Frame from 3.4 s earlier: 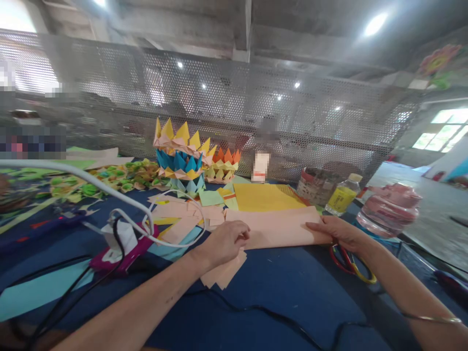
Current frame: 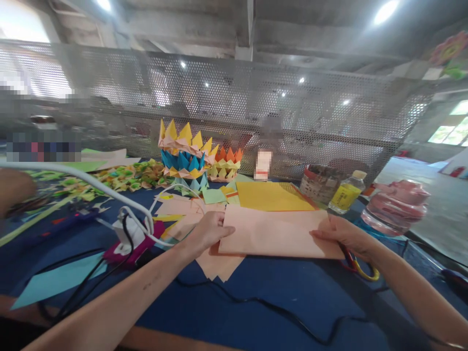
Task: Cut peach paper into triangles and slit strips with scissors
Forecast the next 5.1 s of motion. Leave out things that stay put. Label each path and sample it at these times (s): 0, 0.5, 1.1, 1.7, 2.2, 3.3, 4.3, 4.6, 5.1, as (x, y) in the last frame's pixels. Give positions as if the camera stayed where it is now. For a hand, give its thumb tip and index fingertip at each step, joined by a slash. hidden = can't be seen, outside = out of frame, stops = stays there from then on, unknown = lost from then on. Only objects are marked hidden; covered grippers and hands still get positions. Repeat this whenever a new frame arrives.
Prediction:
long peach paper sheet: (278, 233) (284, 245) (283, 254) (285, 254) (285, 255) (285, 252) stops
left hand: (238, 230)/(240, 226) (243, 240)/(243, 234) (231, 241)/(232, 213) (232, 247)/(234, 236) (228, 247)/(234, 237) (234, 295)/(241, 276) (230, 287)/(244, 272) (231, 286)/(244, 275) (231, 288)/(243, 279)
right hand: (312, 228)/(306, 217) (262, 240)/(261, 234) (253, 250)/(259, 254) (251, 251)/(257, 252) (258, 258)/(258, 252) (256, 252)/(258, 254) (251, 247)/(255, 258) stops

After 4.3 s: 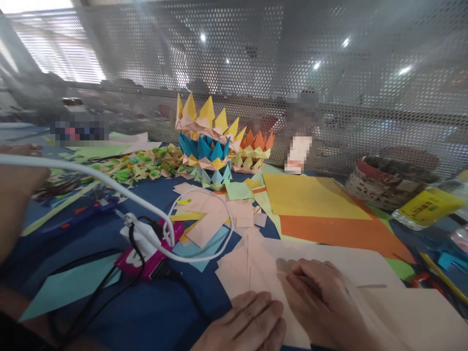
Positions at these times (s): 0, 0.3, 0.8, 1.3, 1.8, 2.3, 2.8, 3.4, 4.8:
right hand: (291, 272)/(296, 287) (294, 272)/(298, 288) (293, 273)/(298, 289) (291, 272)/(299, 290) (290, 273)/(302, 295) (288, 272)/(298, 292) (289, 273)/(295, 284) (292, 271)/(296, 286) (290, 268)/(292, 283)

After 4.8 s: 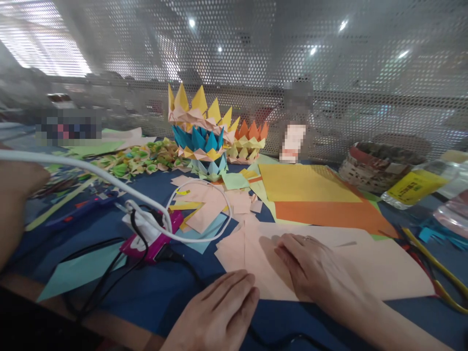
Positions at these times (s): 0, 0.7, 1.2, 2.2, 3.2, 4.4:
left hand: (232, 310)/(260, 293) (248, 317)/(269, 298) (257, 315)/(273, 299) (282, 345)/(291, 296) (291, 346)/(292, 297) outside/(254, 305)
right hand: (283, 246)/(286, 258) (282, 249)/(285, 258) (283, 249)/(285, 258) (283, 250)/(283, 256) (277, 250)/(283, 233) (266, 267)/(272, 243)

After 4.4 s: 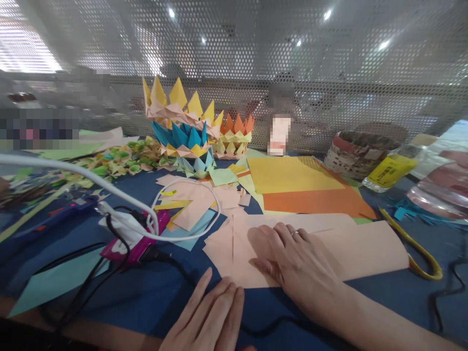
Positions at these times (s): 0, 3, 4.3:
long peach paper sheet: (313, 250) (304, 251) (299, 252)
left hand: (244, 340)/(244, 293) (279, 331)/(280, 285) (251, 259)/(251, 209)
right hand: (255, 257)/(261, 233) (360, 226)/(349, 221) (358, 252)/(341, 222)

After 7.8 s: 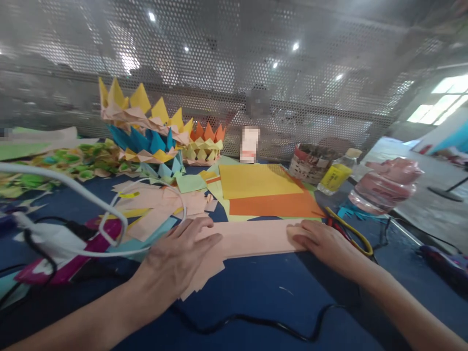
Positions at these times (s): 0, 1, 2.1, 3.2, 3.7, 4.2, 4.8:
left hand: (200, 245)/(222, 237) (218, 263)/(246, 260) (248, 256)/(289, 252) (280, 259)/(308, 253) (282, 256)/(315, 251) (287, 255)/(316, 249) (217, 270)/(262, 261)
right hand: (297, 233)/(298, 237) (298, 233)/(298, 237) (297, 234)/(296, 236) (304, 234)/(309, 239) (312, 234)/(314, 238) (307, 232)/(314, 237) (305, 231)/(314, 235)

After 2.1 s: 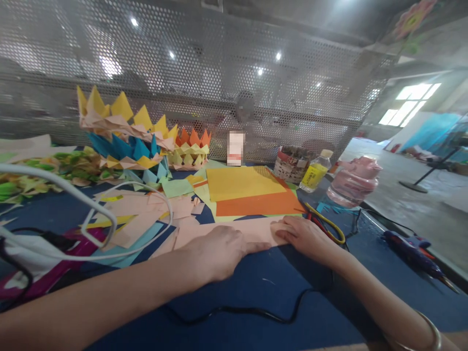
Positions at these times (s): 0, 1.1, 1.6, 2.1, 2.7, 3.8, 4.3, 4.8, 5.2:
left hand: (233, 253)/(271, 245) (263, 253)/(289, 245) (265, 250)/(295, 243) (269, 248)/(295, 241) (203, 268)/(246, 255) (139, 291)/(183, 267) (131, 292)/(174, 270) (216, 240)/(218, 220) (217, 244)/(211, 229)
right hand: (278, 229)/(278, 231) (285, 228)/(290, 233) (293, 228)/(295, 232) (288, 226)/(294, 230) (286, 225)/(295, 229) (286, 225)/(294, 228) (286, 224)/(295, 227) (288, 220)/(289, 223) (286, 218)/(288, 219)

